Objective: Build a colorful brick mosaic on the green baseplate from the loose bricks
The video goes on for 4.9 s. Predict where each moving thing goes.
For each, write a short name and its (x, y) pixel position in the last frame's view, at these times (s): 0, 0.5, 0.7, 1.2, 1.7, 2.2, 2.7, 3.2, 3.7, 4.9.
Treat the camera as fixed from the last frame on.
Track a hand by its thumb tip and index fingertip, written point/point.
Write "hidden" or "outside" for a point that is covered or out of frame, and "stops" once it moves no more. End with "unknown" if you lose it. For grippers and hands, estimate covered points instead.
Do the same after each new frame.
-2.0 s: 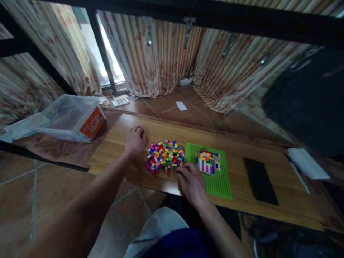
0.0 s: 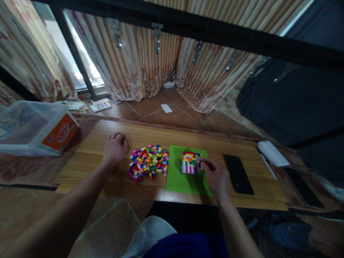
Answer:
small pink toy brick: (165, 174) (165, 174) (165, 174) (165, 174) (165, 174) (166, 174) (205, 165) (202, 161) stops
right hand: (202, 162)/(200, 160) (202, 161)/(203, 159) (202, 161)/(203, 159) (202, 166)/(202, 164) (166, 176)/(165, 176) (168, 175)/(165, 176) (206, 166)/(203, 165) (203, 161)/(203, 159) (204, 162)/(202, 160) (209, 167)/(206, 166)

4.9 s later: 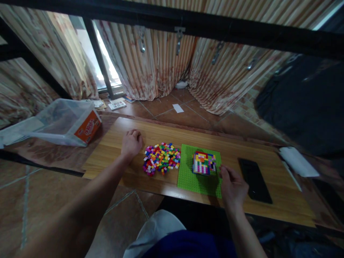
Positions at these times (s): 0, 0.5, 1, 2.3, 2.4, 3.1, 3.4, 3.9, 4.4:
small green toy brick: hidden hidden (165, 172) (210, 163) (210, 163) (212, 163) (212, 162) (212, 163) hidden
right hand: (222, 168)/(219, 167) (169, 177)/(164, 175) (167, 174)/(163, 174) (213, 165)/(209, 163) (213, 165)/(209, 163) (214, 163)/(214, 161) (213, 162)/(214, 161) (213, 162)/(214, 160) (193, 169)/(191, 167)

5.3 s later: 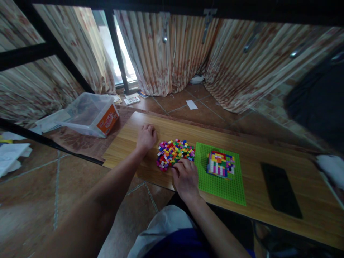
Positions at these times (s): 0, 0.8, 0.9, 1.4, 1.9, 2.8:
small purple toy brick: hidden (192, 165) (207, 167) (233, 166) stops
right hand: (174, 167)/(173, 169) (195, 167)/(192, 166) (209, 169)/(207, 168) (236, 168)/(232, 165) (235, 165)/(234, 163) (236, 164)/(233, 162)

